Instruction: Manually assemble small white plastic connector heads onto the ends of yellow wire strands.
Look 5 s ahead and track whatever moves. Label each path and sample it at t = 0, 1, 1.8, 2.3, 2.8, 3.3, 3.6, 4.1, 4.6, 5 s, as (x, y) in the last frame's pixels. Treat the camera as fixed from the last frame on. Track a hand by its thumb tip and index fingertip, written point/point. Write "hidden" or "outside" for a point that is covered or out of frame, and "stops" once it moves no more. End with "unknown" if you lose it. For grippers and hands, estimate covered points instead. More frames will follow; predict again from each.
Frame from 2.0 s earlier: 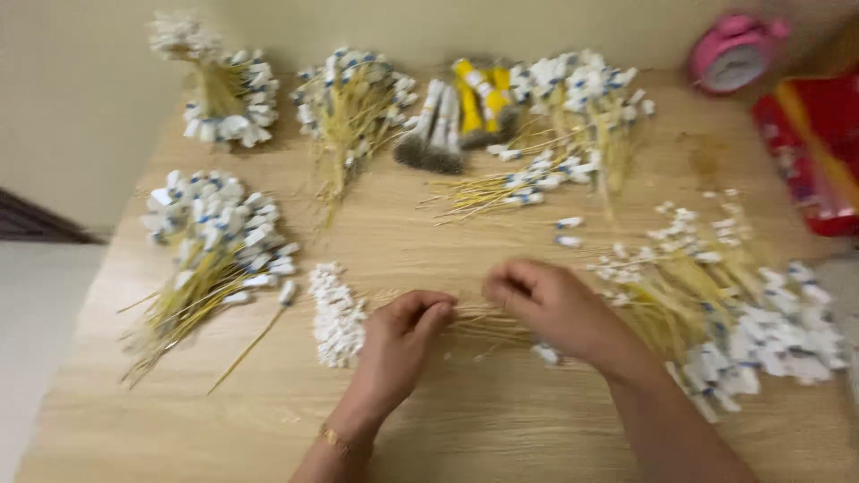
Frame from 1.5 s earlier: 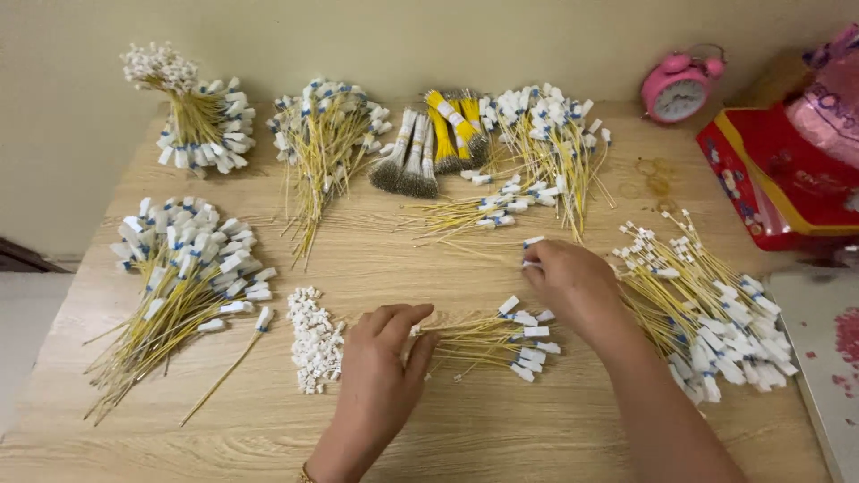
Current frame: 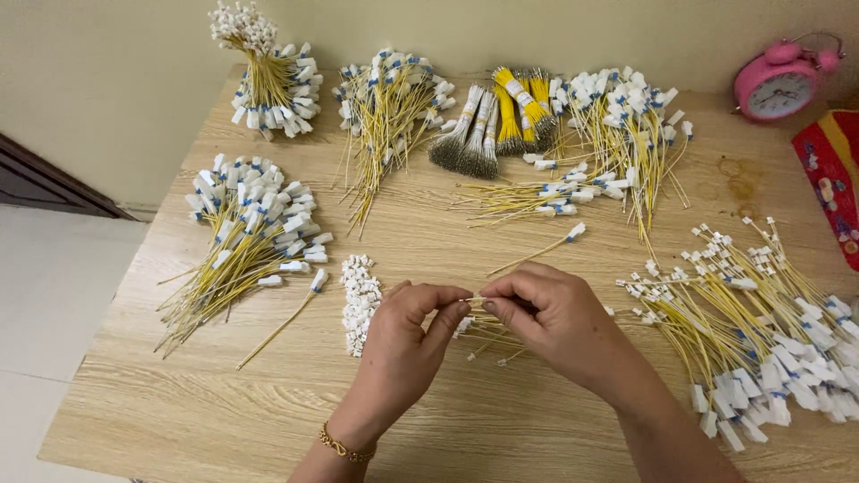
small white connector head: hidden hidden hidden hidden (448, 290) (460, 295) stops
left hand: (465, 309)/(468, 304) (461, 310)/(465, 310) (423, 299)/(426, 282) (398, 296)/(391, 289) (437, 286)/(447, 270) (446, 293)/(456, 284) (453, 301)/(461, 288) stops
right hand: (491, 307)/(485, 304) (486, 313)/(482, 309) (482, 311)/(477, 310) (490, 307)/(485, 305) (491, 311)/(487, 312) (489, 310)/(488, 316) (490, 310)/(489, 315) (491, 317)/(491, 319) stops

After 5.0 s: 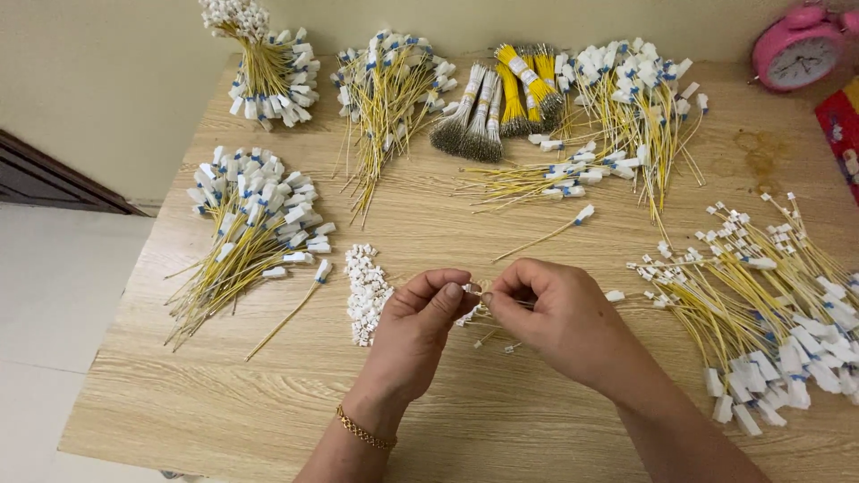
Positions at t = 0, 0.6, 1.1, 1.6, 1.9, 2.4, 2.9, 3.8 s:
yellow wire with white and blue plug: (545, 236) (545, 236) (545, 236) (545, 236) (545, 236) (544, 227) (542, 280) (520, 288)
left hand: (457, 292)/(465, 280) (458, 295)/(467, 283) (463, 296)/(471, 284) (467, 298)/(474, 287) (474, 299)/(481, 291) (478, 298)/(479, 274) (513, 284)/(508, 279) (451, 295)/(454, 288)
right hand: (496, 307)/(497, 311) (496, 299)/(498, 302) (500, 306)/(504, 306) (497, 300)/(495, 303) (493, 305)/(494, 307) (582, 217)/(571, 217) (574, 285)/(558, 280) (485, 290)/(484, 291)

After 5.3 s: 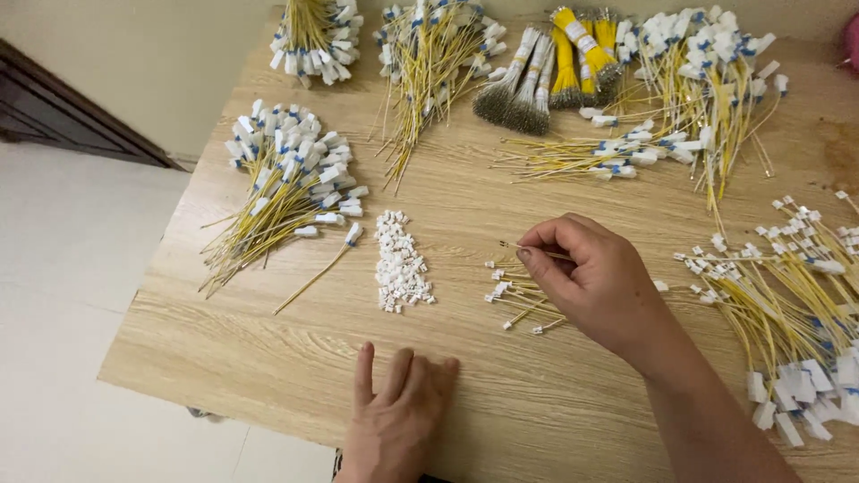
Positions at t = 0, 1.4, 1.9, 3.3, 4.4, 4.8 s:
yellow wire with white and blue plug: (570, 262) (566, 277) (573, 266) (573, 279) (564, 270) (569, 242)
small white connector head: hidden (474, 263) (497, 256) (509, 273) hidden hidden
left hand: (431, 402)/(449, 355) (469, 268)/(476, 256) (489, 268)/(498, 257) (501, 280)/(508, 266) (516, 282)/(526, 273) (517, 283)/(524, 259)
right hand: (529, 259)/(527, 254) (520, 278)/(514, 282) (525, 266)/(518, 272) (529, 284)/(530, 289) (555, 247)/(561, 252) (624, 165)/(627, 161)

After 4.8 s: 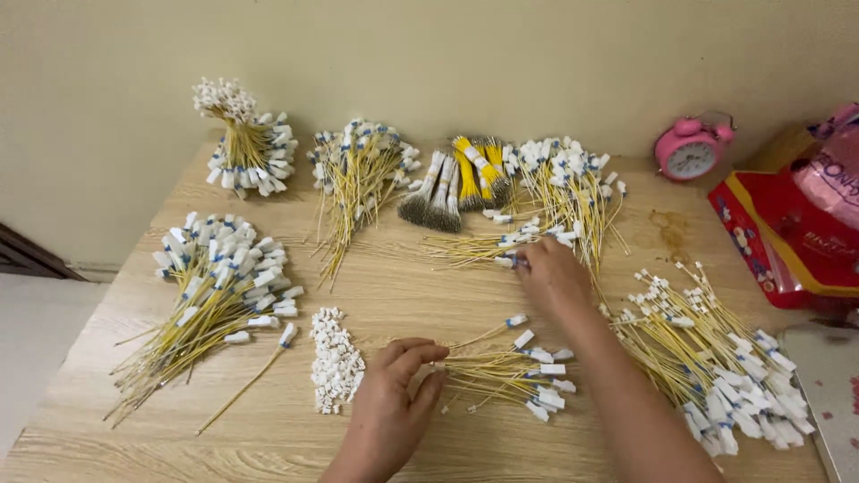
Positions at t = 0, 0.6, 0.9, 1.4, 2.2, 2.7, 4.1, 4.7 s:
yellow wire with white and blue plug: (476, 258) (469, 347) (461, 363) (470, 364) (471, 363) (470, 365) (485, 368) (480, 364)
left hand: (440, 380)/(444, 356) (430, 367)/(435, 367) (417, 377)/(417, 378) (410, 372)/(413, 368) (404, 368)/(412, 366) (405, 370)/(411, 368) (316, 365)/(318, 347) (364, 378)/(359, 381)
right hand: (520, 263)/(522, 259) (524, 340)/(525, 329) (453, 367)/(447, 348) (430, 367)/(425, 366) (430, 371)/(427, 369) (431, 371)/(427, 372) (447, 369)/(443, 368) (441, 370)/(438, 372)

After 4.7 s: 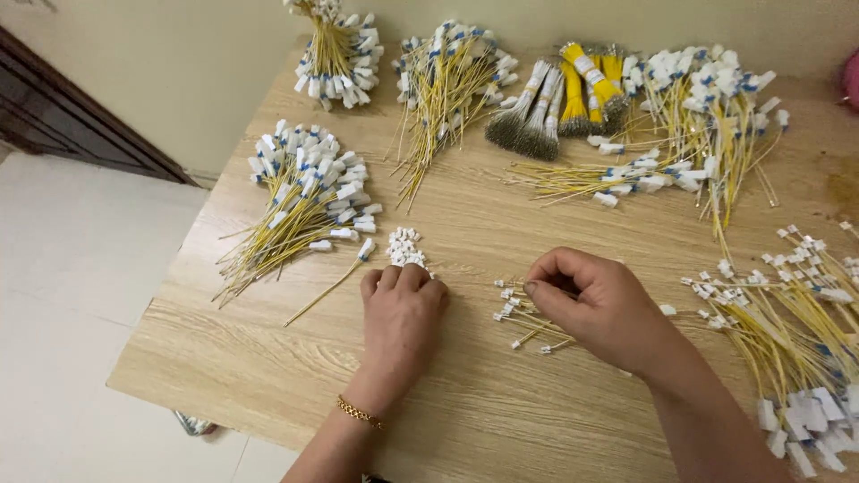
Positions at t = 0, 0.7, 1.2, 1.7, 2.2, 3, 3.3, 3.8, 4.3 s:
left hand: (448, 294)/(442, 296) (439, 286)/(442, 279) (455, 280)/(452, 286) (507, 303)/(500, 289) (495, 307)/(499, 293) (498, 310)/(501, 295) (500, 313)/(503, 298) (500, 312)/(504, 294) (512, 315)/(517, 303)
right hand: (533, 296)/(530, 297) (537, 298)/(535, 298) (538, 300)/(535, 299) (537, 307)/(537, 312) (536, 314)/(536, 314) (534, 316)/(537, 317) stops

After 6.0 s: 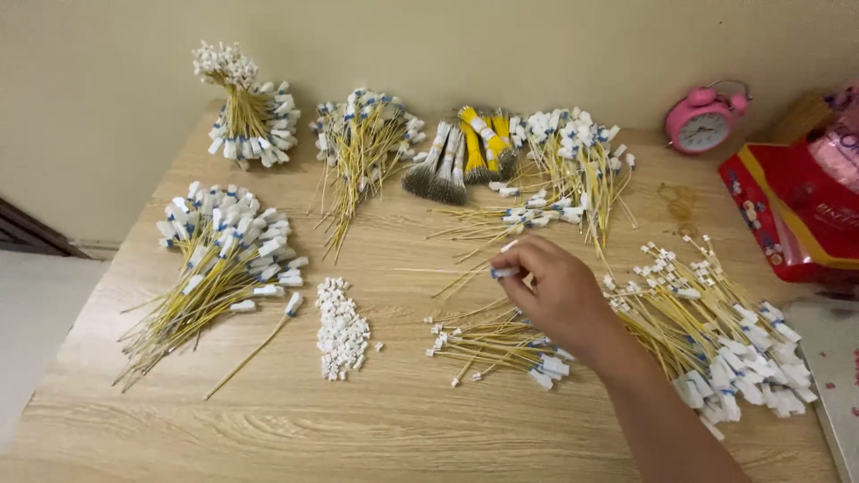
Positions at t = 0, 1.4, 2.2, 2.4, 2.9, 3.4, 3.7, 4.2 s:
yellow wire with white and blue plug: (459, 272) (480, 335) (487, 333) stops
right hand: (505, 281)/(498, 273) (450, 344)/(447, 344) (449, 343)/(447, 343) (451, 345)/(449, 346) (449, 350)/(445, 351) (448, 345)/(448, 349) (451, 341)/(452, 345) (454, 340)/(453, 348)

